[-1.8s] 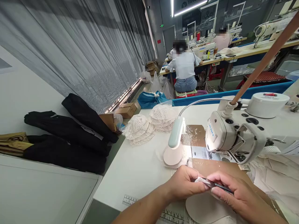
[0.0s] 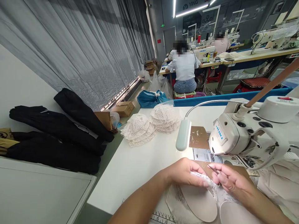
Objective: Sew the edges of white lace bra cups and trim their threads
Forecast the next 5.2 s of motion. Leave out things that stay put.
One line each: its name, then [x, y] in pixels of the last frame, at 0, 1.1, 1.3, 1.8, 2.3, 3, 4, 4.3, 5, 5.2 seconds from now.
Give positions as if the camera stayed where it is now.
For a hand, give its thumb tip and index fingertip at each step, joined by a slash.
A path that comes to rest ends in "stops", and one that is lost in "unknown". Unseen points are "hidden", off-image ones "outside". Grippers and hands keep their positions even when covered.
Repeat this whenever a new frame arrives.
metal thread snips: [215, 170] [221, 182] [216, 182] [216, 180] [217, 181] [220, 182] [219, 177] [219, 178] [219, 183] [221, 178]
white lace bra cup: [196, 199] [198, 201] [198, 202] [199, 201] [199, 198] [198, 199] [204, 198] [199, 193] [194, 195] [187, 194]
left hand: [211, 188]/[208, 183] [213, 189]/[204, 187] [214, 192]/[199, 188] [194, 183]/[198, 183] [211, 185]/[209, 180] [212, 187]/[209, 185] [198, 193]/[199, 183] [193, 177]/[194, 174] [192, 185]/[190, 183] [185, 181]/[183, 181]
right hand: [215, 173]/[206, 167] [212, 181]/[208, 184] [208, 179]/[208, 186] [206, 180]/[208, 189] unknown

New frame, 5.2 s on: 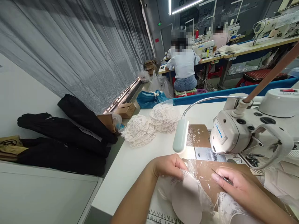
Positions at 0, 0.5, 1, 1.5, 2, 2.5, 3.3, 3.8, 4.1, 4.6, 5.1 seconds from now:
metal thread snips: [223, 178] [216, 180] [216, 175] [214, 179] [214, 182] [218, 181] [221, 182] [237, 176] [230, 181] [221, 178] [224, 181]
white lace bra cup: [236, 213] [244, 216] stops
white lace bra cup: [187, 197] [198, 199] [199, 198] [200, 199] [200, 203] [204, 201] [204, 202] [209, 185] [217, 185] [209, 173] [208, 171]
left hand: [185, 182]/[184, 183] [202, 194]/[204, 178] [207, 182]/[207, 178] [212, 185]/[208, 181] [216, 194]/[204, 190] [207, 186]/[204, 181] [210, 185]/[207, 183] [202, 159]/[203, 151] [217, 191]/[215, 174] [209, 175]/[214, 157] [212, 175]/[217, 163]
right hand: [211, 173]/[229, 186] [206, 178]/[209, 190] [218, 172]/[209, 170] [210, 177]/[207, 183] [208, 178]/[208, 188] [210, 180]/[206, 181] [211, 178]/[215, 184] [228, 174]/[217, 167] [232, 182]/[213, 166] [232, 180]/[217, 166] [235, 181]/[215, 165]

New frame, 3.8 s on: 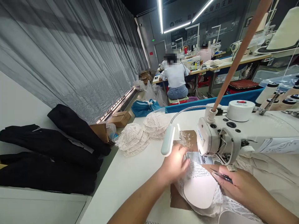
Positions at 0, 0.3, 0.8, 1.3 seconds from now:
metal thread snips: [222, 176] [217, 183] [210, 181] [212, 182]
white lace bra cup: [199, 187] [206, 187] [199, 177] [198, 174]
left hand: [191, 162]/[192, 155] [206, 192]/[204, 177] [199, 178]/[203, 160] [201, 177]/[205, 166]
right hand: [215, 175]/[206, 170] [219, 183]/[203, 169] [220, 181]/[206, 169] [221, 182]/[204, 168]

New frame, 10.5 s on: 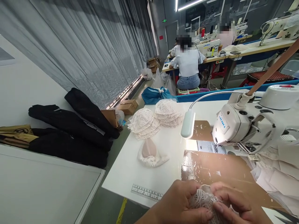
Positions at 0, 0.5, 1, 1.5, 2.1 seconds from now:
white lace bra cup: [205, 204] [213, 206] [222, 205] [198, 169] [203, 153]
left hand: [216, 221]/[209, 209] [215, 204]/[211, 204] [230, 209]/[220, 197] [197, 154]/[188, 162] [225, 174]/[221, 173]

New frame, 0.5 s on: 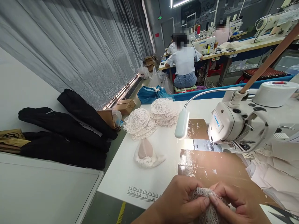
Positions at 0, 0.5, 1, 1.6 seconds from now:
white lace bra cup: [208, 207] [217, 206] [193, 170] [199, 152]
left hand: [210, 205]/[207, 204] [224, 210]/[215, 197] [191, 154]/[184, 162] [221, 173]/[217, 172]

